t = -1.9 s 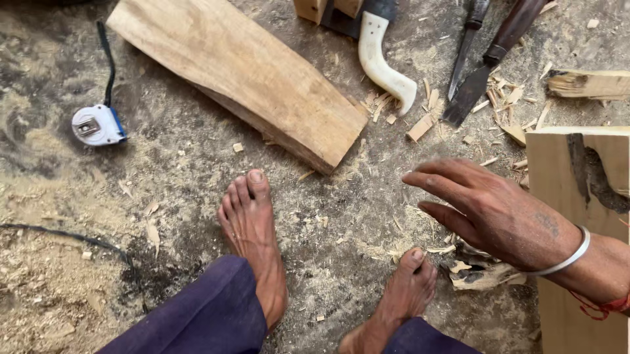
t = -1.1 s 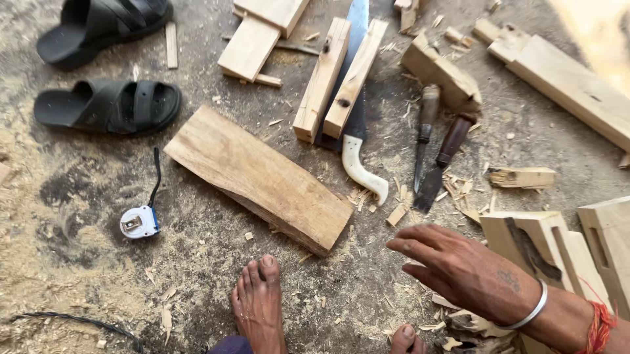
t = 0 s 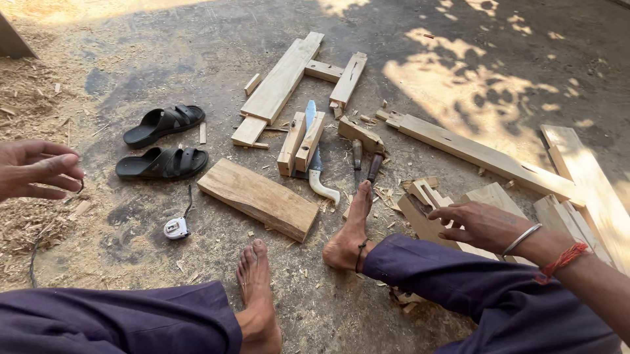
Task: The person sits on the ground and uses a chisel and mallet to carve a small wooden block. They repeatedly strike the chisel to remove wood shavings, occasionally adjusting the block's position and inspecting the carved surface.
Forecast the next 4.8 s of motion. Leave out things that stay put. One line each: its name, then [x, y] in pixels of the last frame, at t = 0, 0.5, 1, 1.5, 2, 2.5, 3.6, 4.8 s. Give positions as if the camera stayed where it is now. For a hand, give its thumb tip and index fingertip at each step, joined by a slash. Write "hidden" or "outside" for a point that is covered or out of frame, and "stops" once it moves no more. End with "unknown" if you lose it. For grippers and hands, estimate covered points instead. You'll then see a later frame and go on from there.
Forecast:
wide flat wooden plank: [258, 199] [258, 199] [258, 199] [256, 206] [224, 187] [230, 176] stops
small pale wooden block with a dark knot: [310, 141] [310, 141] [310, 141] [310, 141] [324, 144] [260, 210] [230, 191] [232, 191]
rough chipped wooden offcut block: [360, 135] [360, 135] [360, 135] [360, 135] [360, 135] [360, 135] [306, 247] [291, 233]
left hand: [271, 284]/[269, 270] [255, 213]/[253, 205] [245, 186]/[250, 163] [241, 226]/[268, 192] [232, 216]/[234, 176] [260, 182]/[257, 203] [233, 177]/[233, 190] [231, 174]/[234, 183]
right hand: [439, 235]/[429, 216] [463, 132]/[458, 120] [398, 147]/[397, 140] [314, 134]/[325, 135] [326, 143]/[331, 146] [331, 152]/[332, 143] [313, 236]/[308, 234] [296, 241]/[285, 225]

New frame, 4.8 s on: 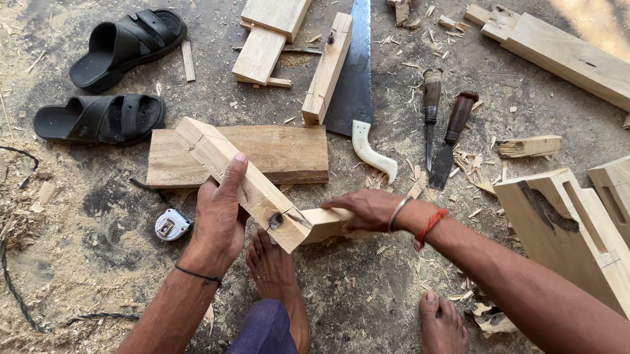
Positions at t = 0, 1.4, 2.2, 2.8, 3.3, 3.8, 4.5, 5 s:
wide flat wooden plank: [246, 152] [238, 155] [239, 188] [228, 204] stops
small pale wooden block with a dark knot: [244, 183] [290, 180] [286, 180] [286, 186] [286, 185] [287, 197] hidden hidden
left hand: [238, 162]/[245, 161] [236, 193]/[222, 133] [256, 220]/[220, 171] [280, 202]/[288, 182] [299, 217]/[301, 208] [302, 227]/[299, 216] [469, 276]/[469, 261] [428, 314]/[426, 305]
right hand: [338, 233]/[321, 206] [308, 236]/[320, 185] [310, 230]/[315, 182] [370, 173]/[362, 128] [534, 197]/[525, 157] [448, 123]/[471, 121] outside outside

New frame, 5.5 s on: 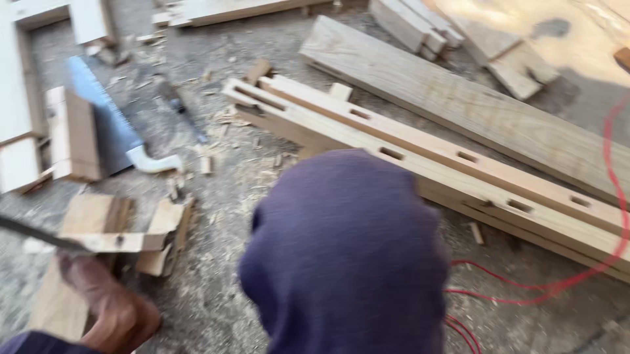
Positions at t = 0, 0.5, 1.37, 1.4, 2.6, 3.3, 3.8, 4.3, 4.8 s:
wide chisel with reddish-brown handle: [39, 234] [12, 185] [65, 180] [66, 181] [89, 201] [111, 197] [114, 201] stops
iron-headed adze hammer with wooden handle: hidden hidden [226, 68] [227, 68] [118, 93] [8, 94] [62, 144] [158, 176] [95, 74]
left hand: [136, 206]/[128, 205] outside [88, 180]/[95, 180] [90, 182]/[98, 182] [116, 202]/[118, 196] [140, 198]/[138, 203] [141, 202]/[138, 193] [146, 208]/[146, 199] [140, 203]/[139, 205]
right hand: [459, 336]/[487, 347] [363, 229]/[385, 231] [236, 117]/[263, 115] [239, 117]/[267, 115] [139, 133]/[171, 145] [22, 160]/[83, 161] [56, 179]/[67, 181] [144, 200]/[166, 189] [108, 133]/[148, 158]

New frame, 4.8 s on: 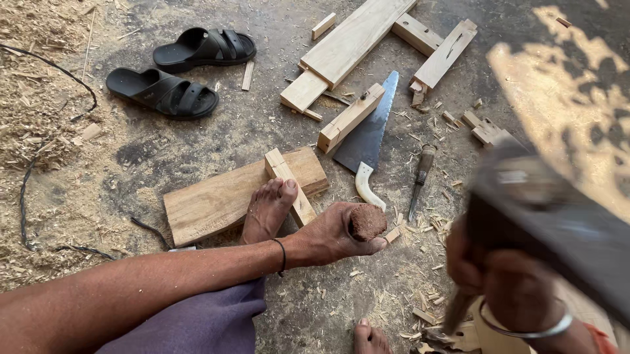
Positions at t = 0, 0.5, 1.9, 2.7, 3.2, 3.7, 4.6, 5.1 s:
wide chisel with reddish-brown handle: [365, 223] [358, 229] [366, 214] [365, 225] [357, 231] [343, 241] [365, 211] [371, 222]
iron-headed adze hammer with wooden handle: [541, 221] [478, 250] [484, 227] [574, 227] [455, 252] [393, 238] [476, 226] [474, 225]
left hand: [382, 249]/[370, 241] [374, 258]/[363, 245] [387, 242]/[373, 233] [382, 254]/[378, 238] [375, 261]/[370, 244] [367, 269]/[364, 250] [382, 240]/[373, 224] [388, 247]/[379, 234]
right hand: [492, 252]/[456, 264] [466, 253]/[415, 247] [471, 243]/[452, 283] [530, 237]/[480, 253] [443, 263]/[420, 272] [391, 263]/[383, 270] [457, 238]/[449, 287] [457, 238]/[443, 284]

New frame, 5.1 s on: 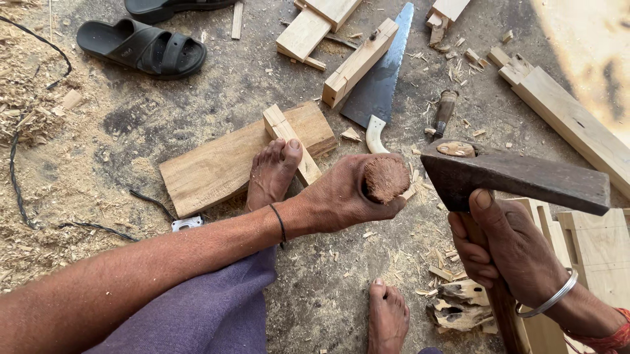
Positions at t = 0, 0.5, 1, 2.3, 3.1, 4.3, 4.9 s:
wide chisel with reddish-brown handle: [384, 179] [379, 177] [375, 189] [368, 151] [375, 166] [372, 164] [344, 149]
iron-headed adze hammer with wooden handle: [504, 177] [570, 149] [628, 177] [511, 180] [519, 175] [533, 172] [499, 170]
left hand: [404, 207]/[393, 192] [396, 208]/[388, 195] [389, 219]/[382, 206] [399, 182]/[384, 174] [396, 192]/[387, 178] [395, 190]/[383, 179] [376, 168]/[363, 164]
right hand: [483, 192]/[464, 242] [554, 212]/[496, 231] [504, 251]/[465, 248] [486, 199]/[467, 245] [495, 188]/[466, 234] [519, 205]/[479, 237] [449, 189]/[459, 239]

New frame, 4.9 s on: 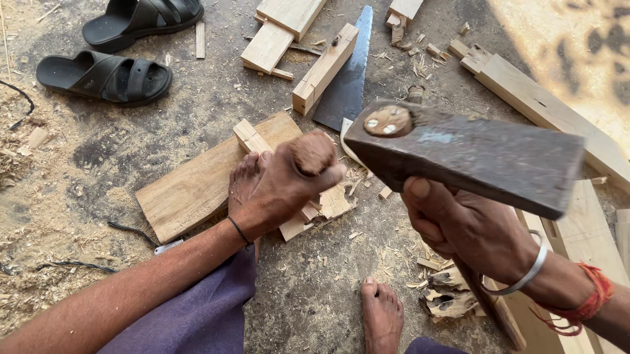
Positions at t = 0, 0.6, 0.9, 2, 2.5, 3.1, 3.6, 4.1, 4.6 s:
wide chisel with reddish-brown handle: [312, 154] [326, 169] [328, 174] [299, 186] [271, 151] [299, 190] [286, 178] [273, 165] [299, 185]
iron-headed adze hammer with wooden handle: [458, 157] [467, 158] [464, 167] [431, 183] [397, 196] [426, 185] [285, 219] [373, 204] [429, 252]
left hand: [345, 169]/[333, 167] [354, 191]/[341, 182] [356, 195]/[343, 185] [327, 207]/[319, 200] [303, 149]/[292, 152] [331, 211]/[321, 206] [295, 216]/[294, 198] [313, 191]/[301, 186] [334, 208]/[320, 203]
right hand: [414, 181]/[431, 228] [437, 180]/[435, 230] [435, 193]/[440, 242] [383, 214]/[366, 221] [375, 248]/[361, 216] [387, 240]/[380, 228] [345, 279]/[348, 270] [351, 271]/[352, 244] [355, 295]/[357, 276]

